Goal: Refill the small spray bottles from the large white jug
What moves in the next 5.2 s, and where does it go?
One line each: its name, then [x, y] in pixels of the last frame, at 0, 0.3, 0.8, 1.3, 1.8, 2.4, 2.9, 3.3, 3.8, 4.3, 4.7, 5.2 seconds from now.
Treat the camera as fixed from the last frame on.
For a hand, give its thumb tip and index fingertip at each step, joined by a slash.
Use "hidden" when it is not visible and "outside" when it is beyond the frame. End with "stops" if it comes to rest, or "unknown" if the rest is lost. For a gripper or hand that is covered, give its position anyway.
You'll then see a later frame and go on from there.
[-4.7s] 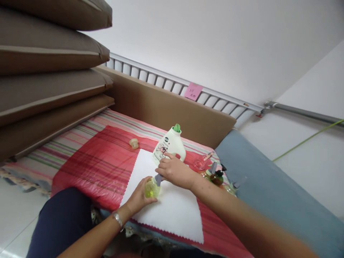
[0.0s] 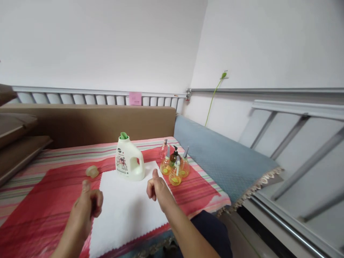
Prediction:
large white jug with green spout: [129, 160] [129, 160] [129, 160] [129, 160] [129, 160] [129, 160] [129, 160] [129, 161] [122, 162] [119, 179] [114, 177] [118, 180]
left hand: [85, 184]/[96, 210] [93, 178]/[106, 193] [125, 171]/[128, 181] [137, 176]/[124, 172] [122, 177]/[108, 163] [107, 196]/[103, 176] [110, 211]/[108, 193] [108, 227]/[111, 211] [109, 226]/[111, 210] [104, 209]/[105, 202] [121, 187]/[120, 189] [113, 184]/[109, 186]
right hand: [156, 169]/[150, 197] [153, 163]/[149, 186] [151, 168]/[147, 184] [147, 179]/[146, 171] [154, 182]/[152, 163] [154, 189]/[151, 170] [149, 183]/[149, 173] [137, 161]/[138, 160] [123, 165]/[128, 162] [117, 198]/[120, 194] [123, 211]/[124, 191] [154, 205]/[151, 199]

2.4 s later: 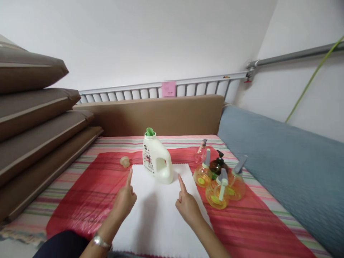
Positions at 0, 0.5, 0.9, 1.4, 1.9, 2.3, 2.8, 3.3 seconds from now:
large white jug with green spout: [156, 158] [156, 158] [155, 159] [144, 161] [138, 181] [135, 176] [141, 179] [140, 178]
left hand: [131, 193]/[129, 171] [133, 208]/[133, 188] [132, 221]/[135, 207] [132, 220]/[135, 206] [125, 208]/[128, 198] [140, 191]/[140, 192] [135, 183]/[132, 184] [129, 180]/[128, 180]
right hand: [182, 202]/[180, 176] [177, 192]/[177, 179] [164, 162]/[165, 160] [146, 166]/[152, 162] [136, 202]/[140, 198] [141, 218]/[144, 195] [181, 222]/[177, 212] [183, 223]/[177, 214]

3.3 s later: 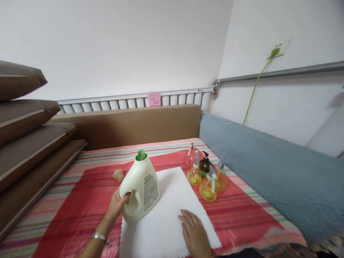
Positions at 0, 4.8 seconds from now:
yellow-green spray bottle: [209, 190] [187, 243]
gray trigger spray head with tube: [212, 174] [190, 215]
left hand: [131, 194]/[129, 194] [181, 248]/[177, 221]
right hand: [186, 225]/[179, 218] outside/[186, 218]

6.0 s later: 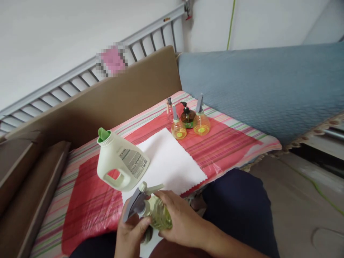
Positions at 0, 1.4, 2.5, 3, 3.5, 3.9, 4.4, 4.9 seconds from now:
large white jug with green spout: [123, 162] [123, 162] [123, 162] [123, 162] [123, 163] [124, 167] [127, 168] [127, 168]
yellow-green spray bottle: [159, 214] hidden [156, 208] [166, 187] [148, 146] [124, 122] [132, 114] [132, 112]
gray trigger spray head with tube: [137, 203] [126, 212] outside [75, 198] [102, 181] [105, 186] [104, 182] [104, 178]
left hand: [149, 213]/[144, 194] [138, 228]/[138, 203] [19, 229]/[26, 215] [92, 185]/[95, 180] [112, 176]/[110, 167] [115, 180]/[115, 171] [115, 179]/[114, 170] [113, 177]/[115, 171]

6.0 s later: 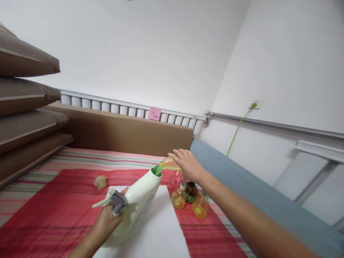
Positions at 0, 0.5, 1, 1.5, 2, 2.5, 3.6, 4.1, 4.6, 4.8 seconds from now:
large white jug with green spout: [136, 204] [136, 204] [136, 204] [135, 205] [134, 205] [128, 208] [126, 205] stops
yellow-green spray bottle: [171, 164] [171, 163] [170, 162] [169, 162] [166, 160] [160, 155] outside outside outside outside
gray trigger spray head with tube: [116, 201] [116, 201] [116, 201] [115, 201] [115, 201] [106, 206] [78, 210] [40, 218] [93, 242] [93, 249]
left hand: [123, 207]/[129, 198] [122, 208]/[129, 196] [122, 209]/[125, 209] [122, 207]/[128, 200] [121, 208]/[126, 205] [115, 210]/[116, 208] [97, 211]/[97, 196] [77, 212]/[76, 185] [115, 257]/[120, 222] outside/[122, 224]
right hand: [183, 166]/[169, 155] [182, 164]/[168, 154] [182, 164]/[168, 153] [179, 163]/[166, 154] [175, 159]/[162, 155] [163, 160]/[152, 156] outside/[141, 232] outside/[114, 256] outside/[113, 239] outside/[112, 243]

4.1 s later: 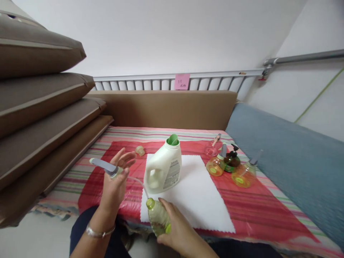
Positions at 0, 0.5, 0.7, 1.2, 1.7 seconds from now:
gray trigger spray head with tube: [107, 168] [144, 187] [145, 191] [141, 196] [147, 196]
left hand: [128, 167]/[123, 149] [162, 199]/[161, 178] [165, 205]/[163, 180] [158, 200]/[159, 186] [164, 205]/[163, 203]
right hand: [161, 243]/[160, 198] [158, 228]/[158, 188] [157, 231]/[157, 191] [159, 228]/[158, 190] [158, 234]/[158, 195]

